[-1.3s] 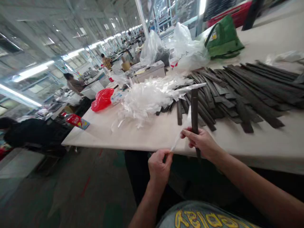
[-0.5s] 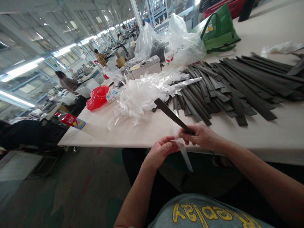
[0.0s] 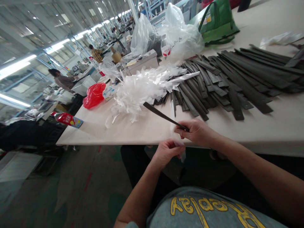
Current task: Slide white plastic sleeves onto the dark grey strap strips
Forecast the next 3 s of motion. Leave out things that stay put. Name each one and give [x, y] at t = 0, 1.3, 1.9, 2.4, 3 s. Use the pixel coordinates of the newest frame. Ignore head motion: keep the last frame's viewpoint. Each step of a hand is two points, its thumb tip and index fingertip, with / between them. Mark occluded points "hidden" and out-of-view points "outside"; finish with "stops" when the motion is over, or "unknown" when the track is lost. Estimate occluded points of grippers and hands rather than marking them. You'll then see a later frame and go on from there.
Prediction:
dark grey strap strip: [169, 118] [186, 133] [180, 130] [173, 124] [173, 126]
translucent white plastic sleeve: [176, 134] [153, 113] [164, 111] [155, 105] [177, 129]
left hand: [186, 148]/[183, 148] [160, 111]/[162, 116] [174, 122]/[176, 124] [170, 120]/[171, 116] [168, 115]/[171, 116]
right hand: [175, 130]/[179, 134] [189, 143]/[192, 153] [185, 140]/[182, 148] [186, 140]/[184, 149] [186, 139]/[185, 148]

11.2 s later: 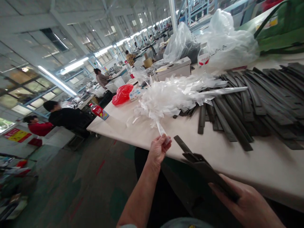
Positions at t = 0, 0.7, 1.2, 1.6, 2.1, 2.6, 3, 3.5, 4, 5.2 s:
bundle of dark grey strap strips: [216, 180] [245, 173] [263, 176] [283, 177] outside [302, 187] [243, 163] [224, 161] [223, 166] [232, 186]
translucent white plastic sleeve: [160, 127] hidden hidden hidden hidden [195, 145] [205, 153] [213, 168] [228, 138] [206, 114]
left hand: [164, 133]/[165, 136] [182, 162]/[177, 144] [178, 125]/[177, 119] [186, 120]/[188, 120] [201, 152]/[214, 155] [193, 160]/[190, 152] [201, 165]/[199, 167] [224, 187]/[215, 176] [224, 174]/[223, 180] [203, 127]/[203, 130]
right hand: [211, 185]/[211, 187] [231, 176]/[229, 185] [243, 174]/[235, 187] [257, 172]/[246, 185] [286, 190]/[271, 195] [267, 183]/[257, 190] [228, 169]/[217, 169] [219, 172]/[225, 180] [230, 175]/[228, 177] [246, 197]/[235, 188]

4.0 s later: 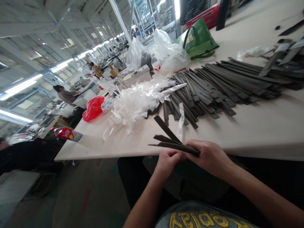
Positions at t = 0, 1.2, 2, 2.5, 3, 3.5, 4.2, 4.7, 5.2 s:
bundle of dark grey strap strips: [183, 146] [192, 158] [189, 159] [194, 150] [194, 159] [189, 152] [184, 150] [189, 149] [186, 151]
translucent white plastic sleeve: [181, 124] [162, 109] [161, 111] [161, 113] [165, 118] [171, 128] [166, 132] [177, 150] [176, 153]
left hand: [184, 152]/[186, 157] [162, 121]/[164, 122] [163, 123]/[165, 125] [179, 143]/[180, 145] [177, 144]/[182, 145] [176, 142]/[182, 143] [174, 139]/[178, 140] [172, 142]/[177, 145] [175, 142]/[177, 142]
right hand: [187, 151]/[187, 153] [201, 163]/[194, 159] [198, 162]/[190, 158] [186, 156]/[188, 162] [189, 168]/[193, 175] [186, 157]/[186, 162] [183, 157]/[181, 158] [186, 154]/[183, 157] [180, 156]/[181, 160]

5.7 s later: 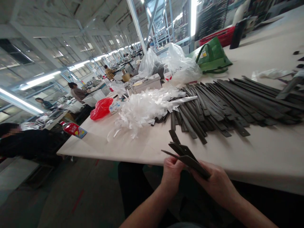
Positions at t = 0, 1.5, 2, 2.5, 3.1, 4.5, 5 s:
bundle of dark grey strap strips: [196, 165] outside hidden hidden [213, 166] [202, 167] [203, 167]
translucent white plastic sleeve: hidden hidden hidden [150, 122] [158, 128] [149, 132] [154, 129]
left hand: [184, 154]/[187, 154] [178, 156]/[179, 158] [159, 139]/[160, 140] [155, 124]/[157, 124] [166, 137]/[167, 139] [165, 141]/[164, 142] [174, 147]/[175, 148]
right hand: [190, 169]/[187, 168] outside unknown

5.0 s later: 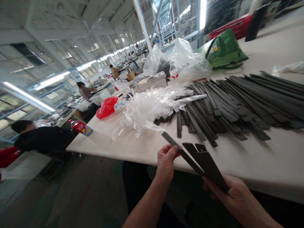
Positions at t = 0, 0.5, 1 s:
bundle of dark grey strap strips: [213, 173] [210, 167] [211, 167]
translucent white plastic sleeve: [159, 130] [174, 139] [186, 153]
left hand: [180, 149]/[181, 150] [189, 152]/[191, 154] [190, 152]/[193, 153]
right hand: [203, 176]/[206, 185] [201, 172]/[203, 178] [202, 171]/[203, 176]

